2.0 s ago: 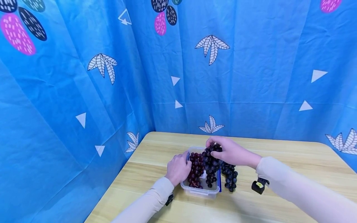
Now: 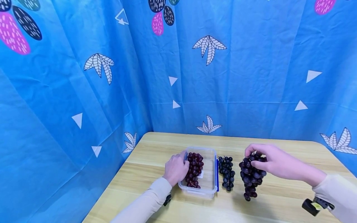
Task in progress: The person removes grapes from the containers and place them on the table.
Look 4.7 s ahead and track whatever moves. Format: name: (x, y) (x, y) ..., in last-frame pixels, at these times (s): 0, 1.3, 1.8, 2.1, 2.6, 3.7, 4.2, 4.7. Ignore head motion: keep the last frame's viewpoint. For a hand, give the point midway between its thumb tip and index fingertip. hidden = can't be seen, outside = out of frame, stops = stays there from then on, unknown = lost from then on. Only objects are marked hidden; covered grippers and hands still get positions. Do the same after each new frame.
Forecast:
dark purple grape bunch: (252, 175) (248, 174) (245, 171) stops
right hand: (247, 161) (244, 156) (241, 153) (240, 150) (240, 149) (248, 151) (244, 159) (242, 162)

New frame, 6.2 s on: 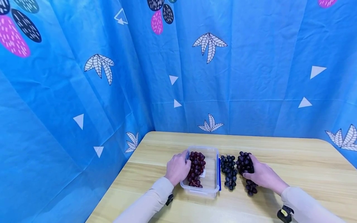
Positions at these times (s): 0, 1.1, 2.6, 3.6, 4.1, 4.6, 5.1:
right hand: (245, 164) (245, 158) (202, 153) (193, 160) stops

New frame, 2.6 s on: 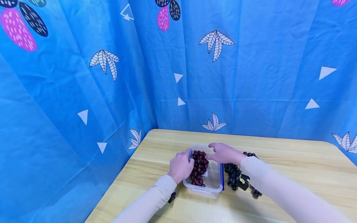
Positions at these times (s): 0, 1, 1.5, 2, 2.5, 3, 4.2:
red grape bunch: (199, 167) (199, 169) (199, 168) (199, 168) (199, 168) (199, 168) (209, 163)
right hand: (205, 152) (196, 159) (196, 158) (197, 161) (195, 161) (196, 160) (205, 152)

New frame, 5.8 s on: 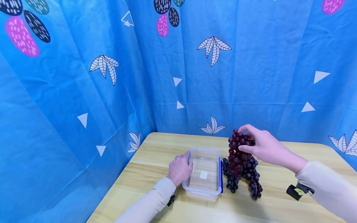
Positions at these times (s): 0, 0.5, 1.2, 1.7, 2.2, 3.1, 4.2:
red grape bunch: (240, 152) (258, 158) (282, 174) (291, 182) (289, 180) (278, 174) (275, 176)
right hand: (236, 141) (254, 146) (276, 162) (285, 169) (284, 166) (272, 160) (269, 157)

